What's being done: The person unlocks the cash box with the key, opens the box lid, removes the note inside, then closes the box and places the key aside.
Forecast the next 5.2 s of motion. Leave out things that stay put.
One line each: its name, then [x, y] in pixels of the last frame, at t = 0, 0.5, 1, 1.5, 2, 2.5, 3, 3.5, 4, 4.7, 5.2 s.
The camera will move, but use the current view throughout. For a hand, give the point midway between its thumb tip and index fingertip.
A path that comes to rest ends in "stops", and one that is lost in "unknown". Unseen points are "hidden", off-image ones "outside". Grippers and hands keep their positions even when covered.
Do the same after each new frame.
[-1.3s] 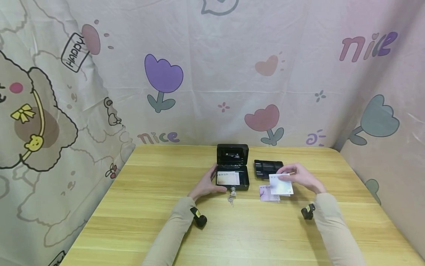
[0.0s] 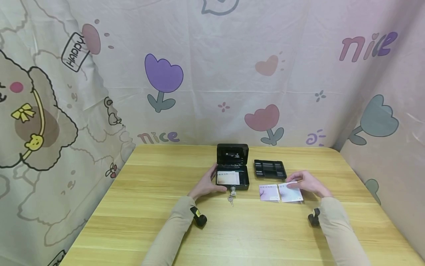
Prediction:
right hand: [285, 187] [286, 187] [286, 188] [287, 188] [287, 183] [277, 177] [259, 176] [240, 175] [231, 174] [227, 175] [226, 174]

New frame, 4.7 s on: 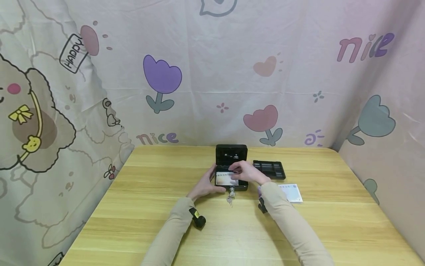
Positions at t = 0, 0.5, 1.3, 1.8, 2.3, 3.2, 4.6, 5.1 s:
folded orange banknote: [226, 179] [227, 179] [227, 178] [227, 177] [228, 175] [240, 170] [293, 182] [306, 186]
right hand: [226, 176] [225, 175] [222, 173] [219, 172] [222, 167] [234, 161] [286, 175] [299, 179]

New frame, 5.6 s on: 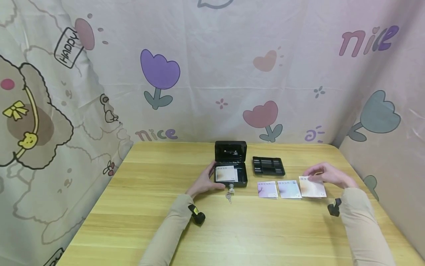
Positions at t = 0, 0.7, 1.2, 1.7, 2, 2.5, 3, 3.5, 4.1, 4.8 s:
right hand: [304, 180] [304, 183] [305, 183] [305, 184] [306, 182] [293, 172] [280, 168] [263, 169] [245, 173] [232, 172]

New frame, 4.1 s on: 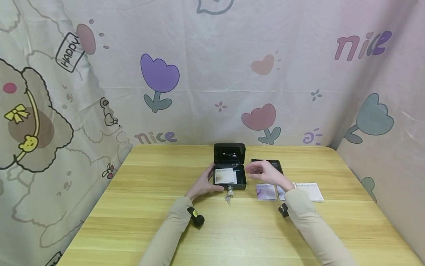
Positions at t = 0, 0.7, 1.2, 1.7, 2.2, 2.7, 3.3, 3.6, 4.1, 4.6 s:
right hand: [243, 175] [231, 174] [229, 173] [228, 173] [227, 172] [226, 170] [223, 169] [221, 169] [218, 170] [218, 171]

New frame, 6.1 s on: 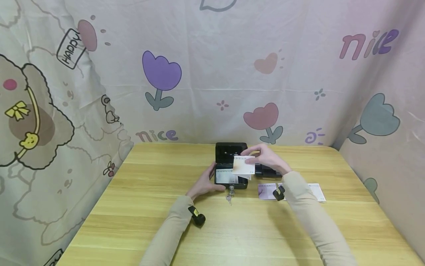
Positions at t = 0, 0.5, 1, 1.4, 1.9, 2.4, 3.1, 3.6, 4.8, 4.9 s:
folded orange banknote: [244, 165] [262, 170] [282, 174] [299, 178] [319, 179] [332, 180] [336, 187] [336, 191] stops
right hand: [239, 160] [257, 164] [276, 169] [294, 172] [314, 174] [326, 173] [330, 178] [331, 182] [318, 167] [313, 165]

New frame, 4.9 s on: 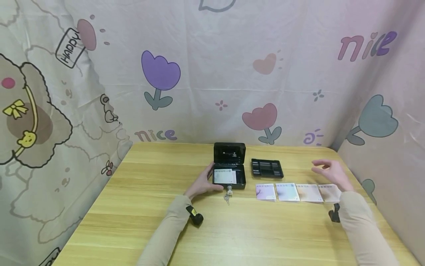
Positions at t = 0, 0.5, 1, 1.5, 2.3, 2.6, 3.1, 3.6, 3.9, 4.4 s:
right hand: [311, 166] [283, 164] [255, 170] [237, 174] [226, 172] [225, 173] [226, 172] [224, 170] stops

